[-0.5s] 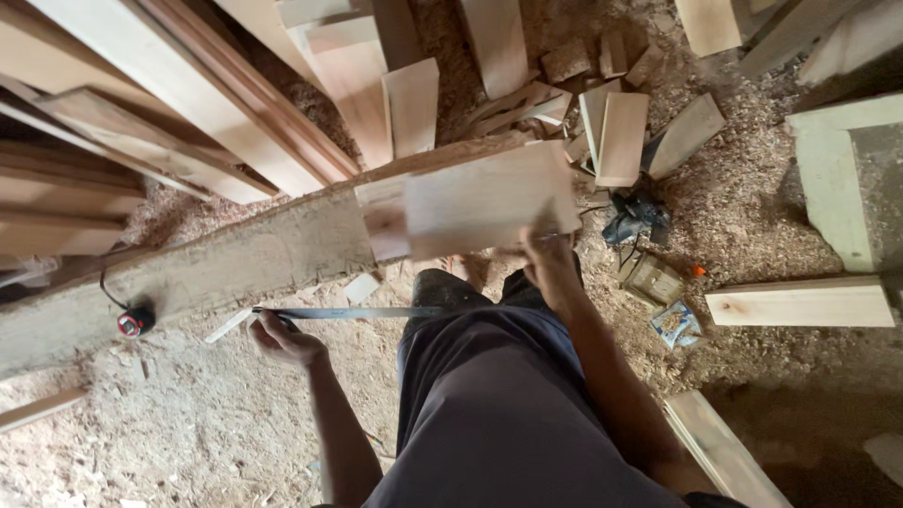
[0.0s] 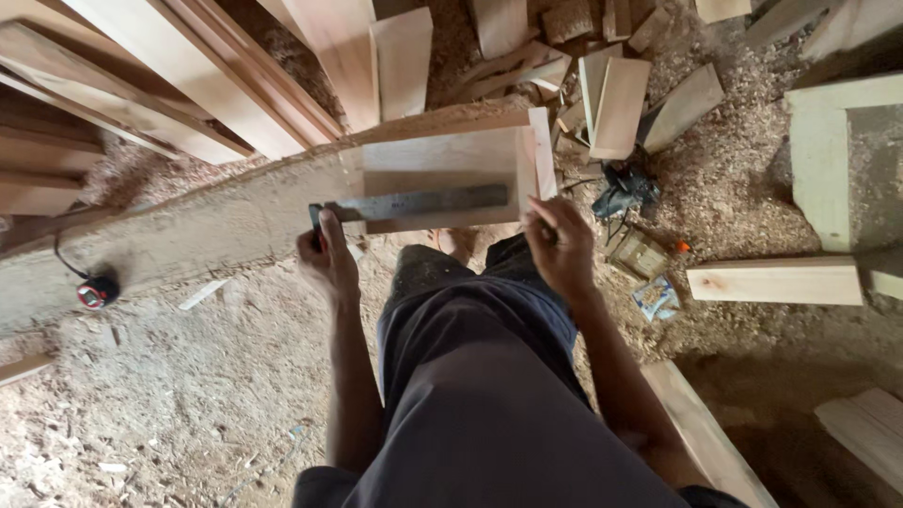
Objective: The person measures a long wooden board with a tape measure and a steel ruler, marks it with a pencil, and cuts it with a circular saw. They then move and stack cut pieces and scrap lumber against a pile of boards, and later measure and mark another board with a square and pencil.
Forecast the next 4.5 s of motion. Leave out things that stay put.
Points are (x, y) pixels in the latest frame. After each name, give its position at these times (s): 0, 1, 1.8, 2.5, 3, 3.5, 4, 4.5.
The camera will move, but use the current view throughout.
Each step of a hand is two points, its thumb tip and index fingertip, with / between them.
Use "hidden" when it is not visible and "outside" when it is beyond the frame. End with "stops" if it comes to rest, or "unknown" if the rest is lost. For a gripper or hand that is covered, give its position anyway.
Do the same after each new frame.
dark pencil: (547, 230) (536, 230) (538, 234) (534, 206) (512, 173) (511, 178) (516, 247) (499, 244)
left hand: (327, 216)/(327, 233) (335, 221)/(332, 247) (358, 226)/(332, 238) (364, 225)/(333, 243) (370, 218)/(339, 238) (373, 218)/(343, 238) (369, 222)/(342, 239) (367, 223)/(336, 239)
right hand: (526, 214)/(527, 200) (507, 207)/(513, 192) (508, 212)/(515, 199) (547, 186)/(528, 196) (471, 178)/(471, 179) (474, 179)/(474, 176) (480, 214)/(473, 205) (487, 228)/(486, 208)

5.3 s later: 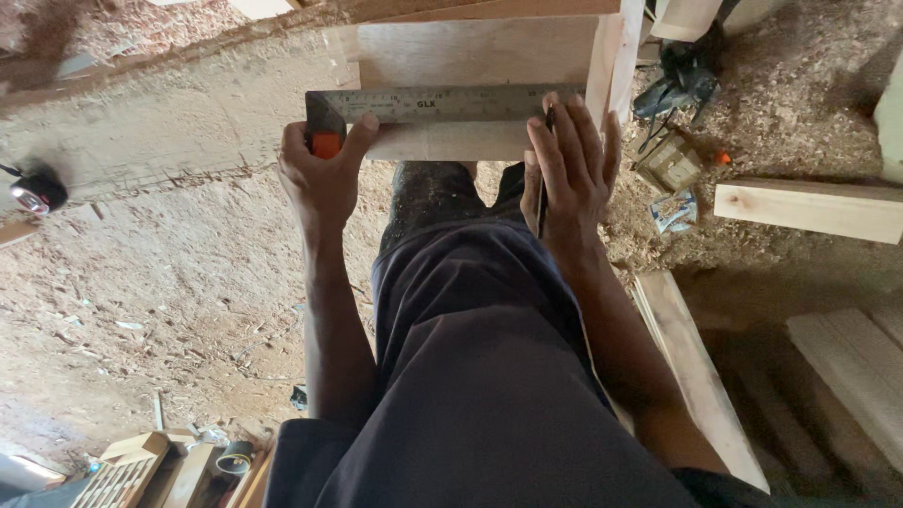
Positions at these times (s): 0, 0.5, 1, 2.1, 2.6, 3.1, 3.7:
steel try square with black and orange handle: (440, 104) (439, 100) (438, 91) (484, 97) (491, 97) (489, 97) (446, 57)
dark pencil: (545, 176) (466, 184) (563, 208) (580, 204) (554, 40) (544, 62) (655, 169)
left hand: (371, 120)/(331, 141) (369, 118)/(331, 138) (368, 111)/(331, 133) outside outside outside outside
right hand: (532, 149)/(534, 122) (445, 171)/(437, 146) (552, 186)/(551, 169) (569, 190)/(577, 162) (537, 26)/(540, 5) (510, 61)/(522, 74) (658, 167)/(655, 171)

